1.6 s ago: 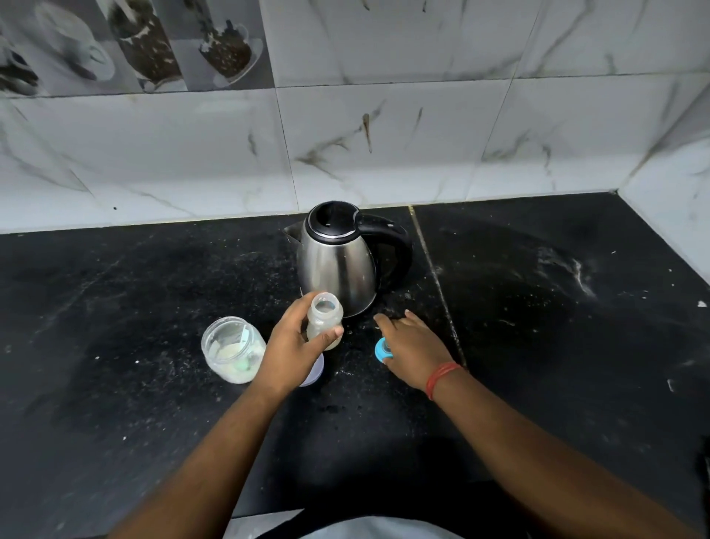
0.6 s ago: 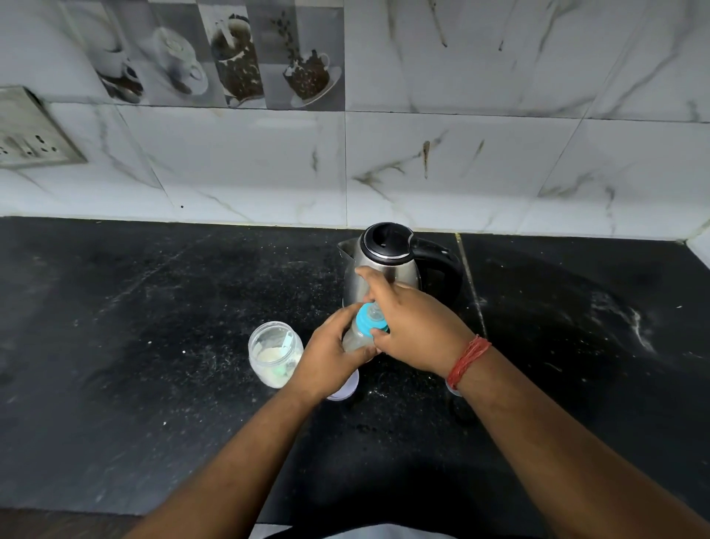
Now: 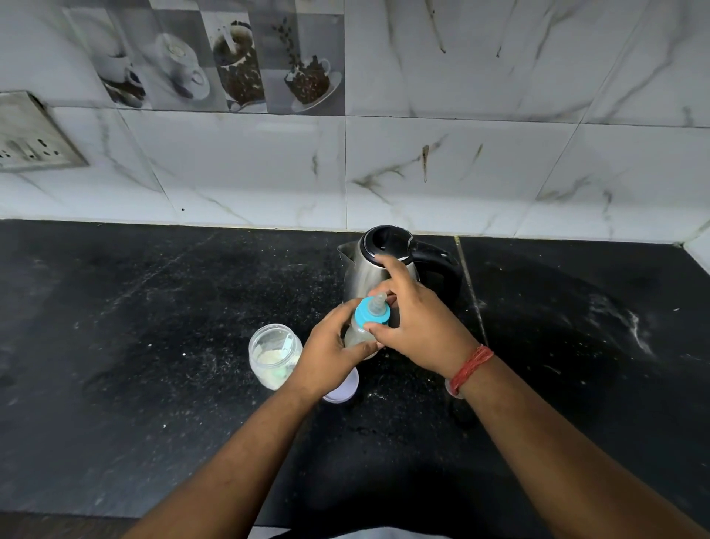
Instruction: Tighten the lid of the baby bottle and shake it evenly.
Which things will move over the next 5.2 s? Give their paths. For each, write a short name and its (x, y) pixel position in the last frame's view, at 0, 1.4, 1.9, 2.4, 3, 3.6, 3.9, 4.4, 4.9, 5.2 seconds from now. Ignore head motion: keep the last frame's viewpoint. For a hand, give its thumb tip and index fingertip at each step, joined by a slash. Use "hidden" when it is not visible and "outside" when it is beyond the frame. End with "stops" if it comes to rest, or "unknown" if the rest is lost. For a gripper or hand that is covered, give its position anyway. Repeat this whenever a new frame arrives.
clear baby bottle: (361, 336) (360, 337) (361, 332) (363, 334) (359, 332) (361, 335) (360, 336) (365, 336) (367, 340) (384, 357)
left hand: (382, 338)/(374, 301) (380, 340)/(372, 301) (380, 333)/(374, 294) (381, 337)/(376, 299) (381, 335)/(373, 296) (381, 335)/(375, 297) (382, 337)/(373, 296) (385, 340)/(379, 296) (378, 342)/(375, 301) (389, 357)/(393, 311)
right hand: (366, 327)/(374, 256) (371, 328)/(366, 275) (364, 316)/(374, 253) (347, 325)/(383, 257) (358, 322)/(380, 260) (357, 325)/(383, 268) (372, 332)/(371, 267) (371, 335)/(367, 276) (369, 329)/(369, 280) (375, 325)/(349, 286)

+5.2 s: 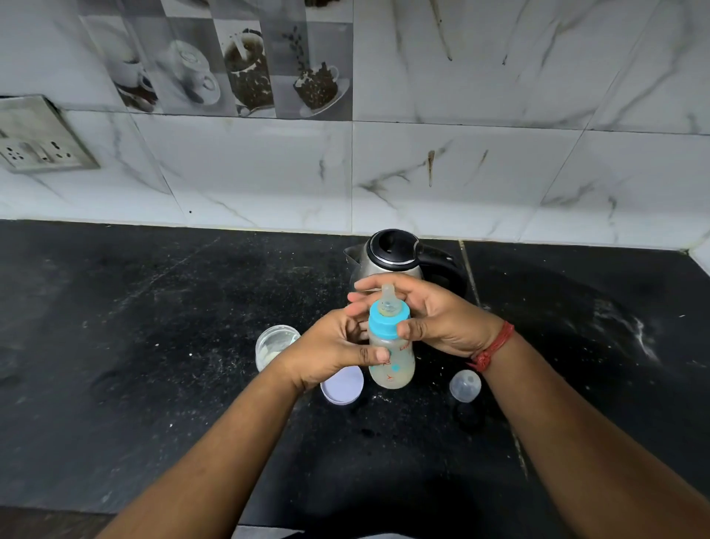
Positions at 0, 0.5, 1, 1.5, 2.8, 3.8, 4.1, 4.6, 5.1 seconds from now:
clear baby bottle: (390, 359) (376, 327) (369, 314) (378, 356) (363, 383) (381, 358) (402, 345) (442, 282) (467, 252)
blue bottle ring with nipple: (389, 317) (380, 291) (379, 286) (384, 329) (376, 364) (392, 325) (416, 303) (471, 245) (514, 236)
clear dome bottle cap: (465, 386) (465, 386) hidden hidden (391, 354) (398, 309) (424, 285) (489, 228) (540, 229)
left hand: (396, 359)/(400, 313) (385, 321)/(384, 289) (379, 314)/(379, 281) (393, 359)/(380, 325) (386, 389)/(376, 350) (388, 347)/(384, 315) (397, 319)/(400, 300) (364, 289)/(342, 235) (366, 273)/(342, 223)
right hand: (383, 326)/(356, 288) (373, 301)/(373, 269) (361, 294)/(383, 259) (434, 365)/(443, 343) (386, 364)/(380, 327) (385, 364)/(394, 275) (391, 324)/(422, 253) (443, 262)/(489, 206) (474, 239)/(519, 213)

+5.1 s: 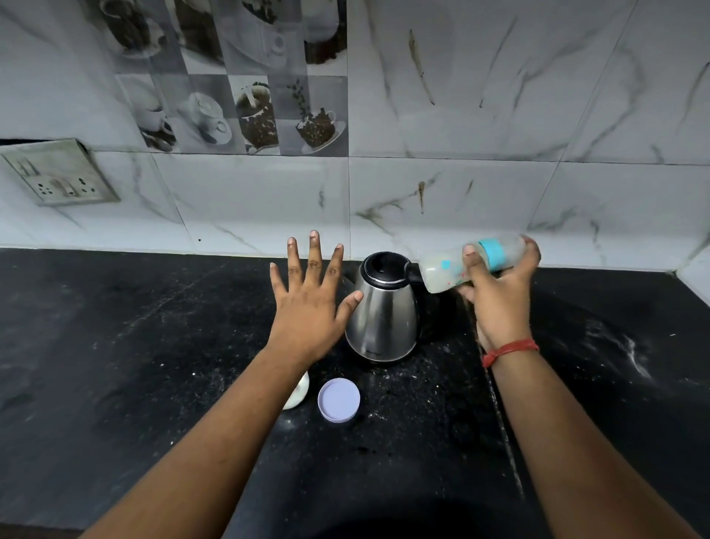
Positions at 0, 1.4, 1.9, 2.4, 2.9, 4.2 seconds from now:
clear baby bottle: (450, 270) (424, 284) (431, 277) (449, 245) (440, 256) (432, 270)
blue bottle ring with nipple: (491, 255) (448, 251) (453, 242) (492, 228) (481, 232) (465, 241)
clear dome bottle cap: (513, 248) (459, 234) (465, 223) (515, 219) (502, 222) (482, 227)
right hand: (455, 258)/(495, 234) (432, 251)/(466, 217) (437, 245)/(468, 208) (460, 233)/(499, 207) (453, 236)/(493, 209) (444, 246)/(480, 215)

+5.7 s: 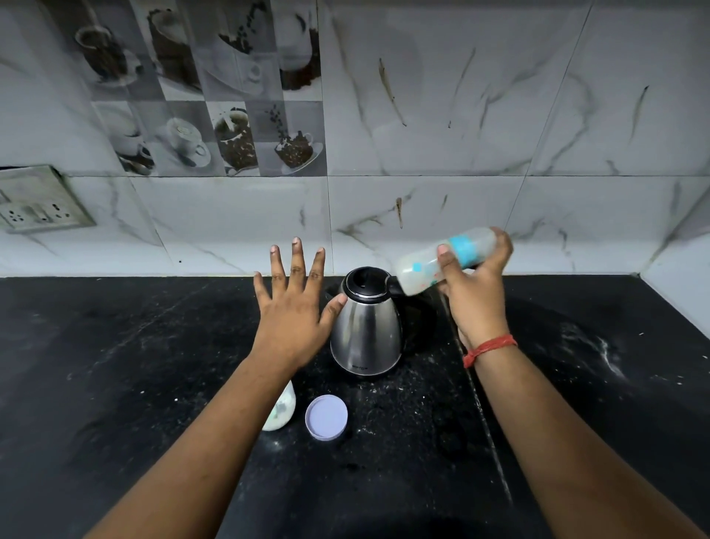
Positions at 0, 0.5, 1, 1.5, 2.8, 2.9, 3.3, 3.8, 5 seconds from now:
clear baby bottle: (423, 269) (407, 279) (401, 291) (394, 302) (429, 250) (402, 290) (425, 255) (426, 248) (422, 241)
blue bottle ring with nipple: (464, 250) (444, 253) (430, 259) (411, 264) (472, 236) (424, 253) (467, 240) (471, 233) (468, 220)
clear dome bottle cap: (484, 241) (461, 241) (443, 245) (421, 246) (495, 230) (435, 236) (489, 232) (495, 226) (492, 212)
left hand: (341, 292)/(319, 248) (342, 290)/(319, 246) (344, 293)/(322, 247) (344, 291)/(321, 246) (348, 282)/(325, 234) (349, 282)/(327, 234) (350, 281)/(327, 232) (350, 280)/(325, 231) (344, 275)/(319, 226)
right hand: (433, 254)/(470, 229) (417, 256)/(453, 227) (414, 263)/(446, 231) (399, 262)/(429, 229) (445, 235)/(483, 217) (414, 252)/(447, 220) (440, 239)/(478, 220) (443, 232)/(486, 212) (443, 222)/(484, 199)

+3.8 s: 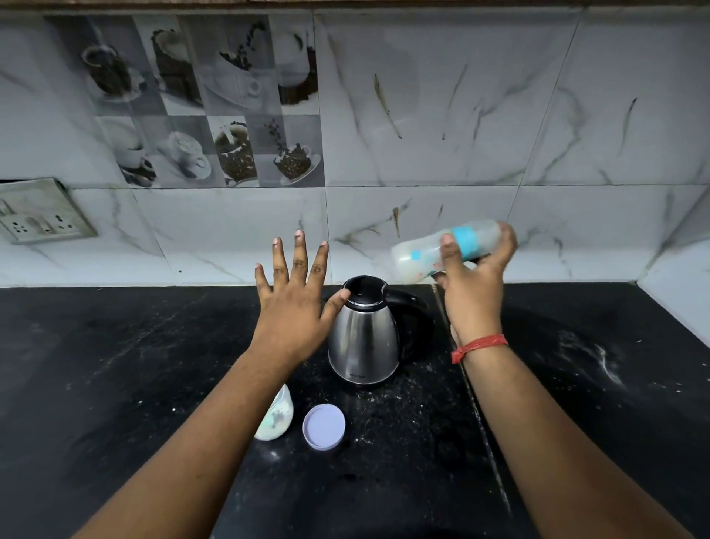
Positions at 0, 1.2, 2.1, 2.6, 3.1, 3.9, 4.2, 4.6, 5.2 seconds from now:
clear baby bottle: (420, 257) (416, 249) (409, 260) (420, 243) (425, 245) (433, 235) (415, 250) (414, 261) (422, 243)
blue bottle ring with nipple: (464, 241) (461, 229) (446, 232) (463, 221) (471, 227) (481, 220) (458, 224) (446, 231) (467, 226)
clear dome bottle cap: (487, 235) (483, 221) (466, 219) (486, 211) (494, 220) (506, 214) (480, 214) (465, 217) (488, 217)
left hand: (346, 288)/(322, 241) (340, 283)/(316, 236) (334, 277)/(309, 231) (334, 275)/(308, 230) (337, 278)/(313, 233) (343, 276)/(320, 233) stops
right hand: (437, 241)/(478, 221) (436, 231)/(476, 208) (427, 233)/(467, 205) (443, 222)/(486, 199) (445, 227)/(490, 207) (453, 218)/(497, 201) (438, 224)/(480, 198) (428, 236)/(467, 201) (441, 228)/(481, 203)

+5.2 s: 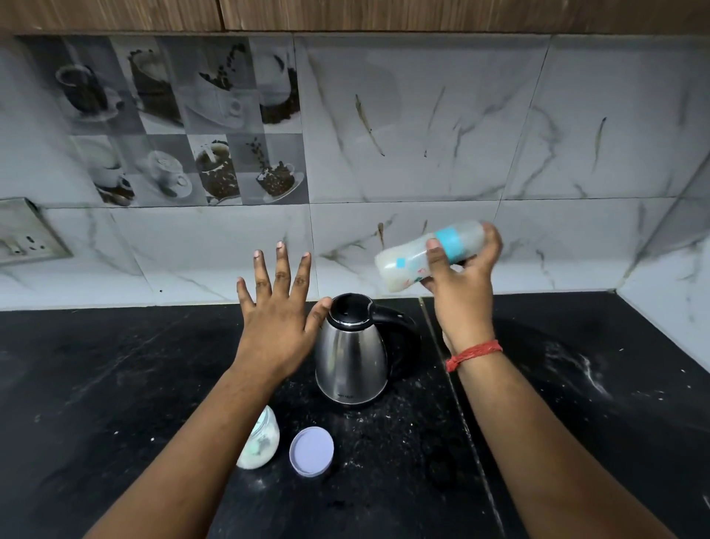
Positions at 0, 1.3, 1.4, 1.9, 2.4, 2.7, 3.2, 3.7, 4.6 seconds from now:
clear baby bottle: (406, 262) (385, 299) (401, 268) (409, 262) (409, 252) (402, 259) (407, 253) (398, 268) (386, 317)
blue bottle ring with nipple: (449, 244) (405, 264) (440, 244) (450, 243) (452, 235) (442, 238) (447, 233) (433, 241) (400, 281)
clear dome bottle cap: (470, 236) (415, 246) (460, 233) (470, 234) (473, 227) (462, 229) (468, 225) (450, 228) (407, 262)
left hand: (326, 296)/(304, 251) (325, 300)/(303, 254) (325, 298)/(302, 253) (326, 296)/(303, 252) (327, 294)/(305, 251) (328, 296)/(307, 253) (324, 298)/(304, 254) (328, 300)/(307, 256) (336, 312)/(315, 266)
right hand: (424, 247)/(463, 222) (396, 263)/(425, 226) (419, 249)/(456, 219) (424, 245)/(464, 219) (425, 237)/(467, 213) (418, 240)/(457, 213) (420, 239)/(456, 209) (415, 248)/(446, 216) (392, 291)/(404, 249)

